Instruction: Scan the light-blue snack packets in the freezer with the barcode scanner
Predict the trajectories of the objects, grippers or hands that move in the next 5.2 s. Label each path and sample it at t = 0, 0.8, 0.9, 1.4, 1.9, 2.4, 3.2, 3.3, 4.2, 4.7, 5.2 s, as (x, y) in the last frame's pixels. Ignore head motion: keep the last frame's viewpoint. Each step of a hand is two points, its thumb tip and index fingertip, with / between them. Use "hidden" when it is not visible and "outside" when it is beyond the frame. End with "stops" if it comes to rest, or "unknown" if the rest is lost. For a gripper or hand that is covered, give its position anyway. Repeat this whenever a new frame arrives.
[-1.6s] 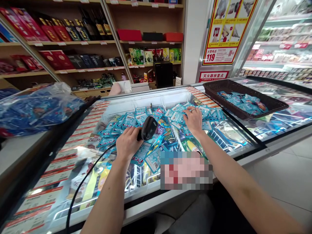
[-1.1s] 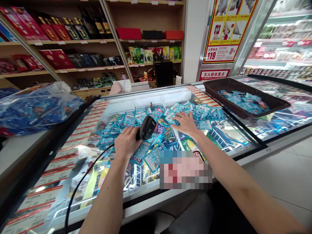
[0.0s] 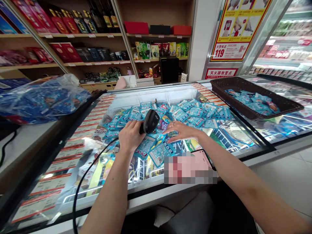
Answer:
black corded barcode scanner: (150, 122) (151, 122) (152, 123) (156, 126) (157, 126) (158, 127) (154, 120) (154, 117) (143, 117) stops
light-blue snack packet: (158, 154) (171, 119) (172, 117) (173, 113) (172, 113) (172, 113) (195, 107) stops
left hand: (144, 129)/(144, 123) (145, 130)/(145, 124) (146, 130)/(146, 125) (149, 132)/(150, 127) (150, 134)/(151, 127) (151, 134)/(151, 128) (148, 127)/(148, 122) (148, 125)/(147, 120) (139, 126)/(138, 121) stops
right hand: (169, 144)/(163, 136) (178, 117)/(180, 117) (179, 116)/(181, 115) (181, 112)/(182, 112) (181, 113)/(181, 113) (180, 113)/(181, 113) (203, 106)/(203, 103) (203, 106)/(202, 103) (170, 120)/(165, 113) (168, 125)/(162, 123) (162, 117)/(160, 111)

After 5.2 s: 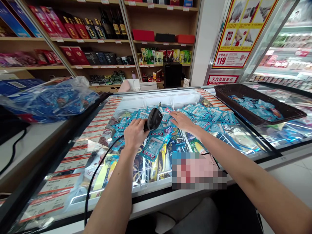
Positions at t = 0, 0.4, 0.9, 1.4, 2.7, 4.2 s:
black corded barcode scanner: (154, 120) (153, 119) (156, 120) (169, 122) (173, 125) (161, 119)
light-blue snack packet: hidden (166, 115) (180, 109) (193, 111) (189, 113) (185, 113)
left hand: (148, 128)/(148, 123) (148, 128)/(147, 122) (150, 128)/(150, 123) (161, 129)/(162, 124) (166, 131)/(167, 125) (156, 127)/(155, 122)
right hand: (171, 120)/(169, 114) (163, 121)/(169, 108) (183, 110)/(183, 107) (199, 109)/(197, 104) (196, 112)/(193, 106) (182, 129)/(177, 124)

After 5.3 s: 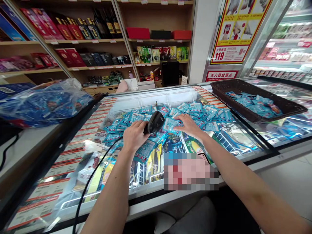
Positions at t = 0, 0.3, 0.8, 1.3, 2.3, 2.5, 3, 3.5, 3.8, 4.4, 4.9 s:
black corded barcode scanner: (155, 123) (157, 124) (160, 127) (160, 127) (158, 125) (157, 124) (155, 123) (146, 122) (135, 124) (133, 126) (131, 125)
light-blue snack packet: (171, 125) (174, 120) (175, 115) (175, 116) (181, 110) (183, 110) (183, 111) hidden hidden hidden hidden
left hand: (149, 131)/(148, 125) (149, 132)/(151, 126) (152, 134)/(153, 128) (151, 134)/(153, 127) (150, 133)/(152, 127) (150, 132)/(151, 126) (150, 131)/(149, 126) (140, 131)/(140, 124) (131, 134)/(128, 128) (126, 135)/(125, 129) (126, 135)/(124, 128)
right hand: (174, 129)/(174, 119) (179, 120)/(178, 115) (181, 116)/(181, 113) (181, 117)/(181, 113) (187, 113)/(187, 106) (187, 113)/(186, 107) (183, 118)/(182, 114) (178, 120)/(176, 116) (176, 124)/(173, 122) (153, 124)/(151, 115) (140, 117)/(142, 110)

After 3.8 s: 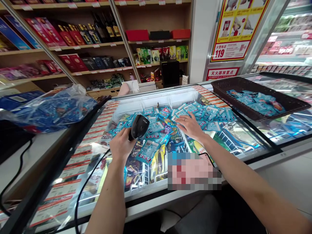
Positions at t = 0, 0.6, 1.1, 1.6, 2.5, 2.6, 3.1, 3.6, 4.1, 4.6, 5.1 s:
black corded barcode scanner: (139, 127) (137, 128) (135, 128) (138, 128) (140, 129) (140, 128) (149, 129) (160, 125) (161, 128) (162, 128) (157, 127)
light-blue snack packet: hidden hidden hidden (154, 118) (158, 121) (164, 120) (179, 113) (181, 111) (177, 113) (177, 114) (190, 110)
left hand: (135, 137)/(133, 131) (131, 138)/(130, 131) (131, 138)/(129, 131) (133, 138)/(132, 132) (135, 138)/(134, 132) (135, 138)/(134, 131) (142, 138)/(143, 131) (155, 133)/(154, 127) (155, 136)/(154, 130) (155, 136)/(155, 130) (151, 136)/(151, 129)
right hand: (178, 125)/(175, 123) (156, 126)/(154, 117) (143, 119)/(145, 112) (152, 127)/(152, 120) (158, 130)/(158, 118) (160, 121)/(164, 115) (184, 114)/(186, 113) (186, 113)/(187, 112) (184, 115)/(186, 115) (183, 116)/(185, 116) (194, 110)/(197, 108)

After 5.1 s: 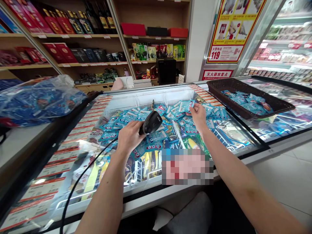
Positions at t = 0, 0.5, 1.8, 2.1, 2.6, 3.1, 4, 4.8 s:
black corded barcode scanner: (152, 123) (150, 123) (143, 119) (144, 120) (145, 121) (146, 121) (153, 126) (149, 123)
light-blue snack packet: hidden hidden (161, 127) (161, 127) (161, 127) (166, 126) (170, 112) (172, 116)
left hand: (145, 132)/(145, 125) (143, 131)/(143, 125) (139, 129)/(137, 123) (140, 129)/(137, 123) (140, 130)/(139, 124) (141, 130)/(139, 124) (145, 133)/(147, 126) (142, 131)/(142, 124)
right hand: (190, 107)/(192, 105) (192, 107)/(197, 100) (169, 131)/(165, 132) (168, 131)/(169, 130) (165, 130)/(161, 121) (169, 120)/(171, 118) (176, 113)/(178, 110) (178, 113)/(178, 105)

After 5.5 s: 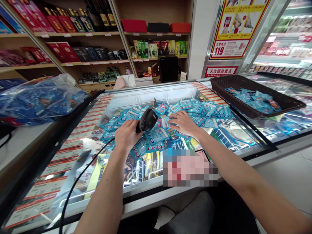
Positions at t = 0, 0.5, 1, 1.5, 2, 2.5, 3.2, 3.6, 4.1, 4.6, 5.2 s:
black corded barcode scanner: (148, 120) (145, 119) (145, 119) (146, 119) (153, 124) (155, 126) (156, 126) (152, 122) (146, 119) stops
light-blue snack packet: hidden hidden hidden (171, 121) (173, 115) (173, 116) (172, 116) (178, 109) stops
left hand: (142, 129)/(141, 123) (141, 128)/(139, 122) (141, 129)/(139, 122) (141, 129)/(139, 123) (145, 132)/(146, 124) (146, 133)/(150, 126) (146, 133)/(150, 126) (145, 131)/(146, 124) (141, 128)/(139, 122) stops
right hand: (170, 127)/(168, 124) (168, 129)/(163, 125) (168, 136)/(162, 133) (175, 115)/(172, 115) (177, 113)/(177, 103) (176, 114)/(174, 107) (175, 114)/(174, 108) (180, 110)/(179, 108) (176, 116)/(179, 109) (171, 122)/(169, 119) (164, 141)/(161, 131)

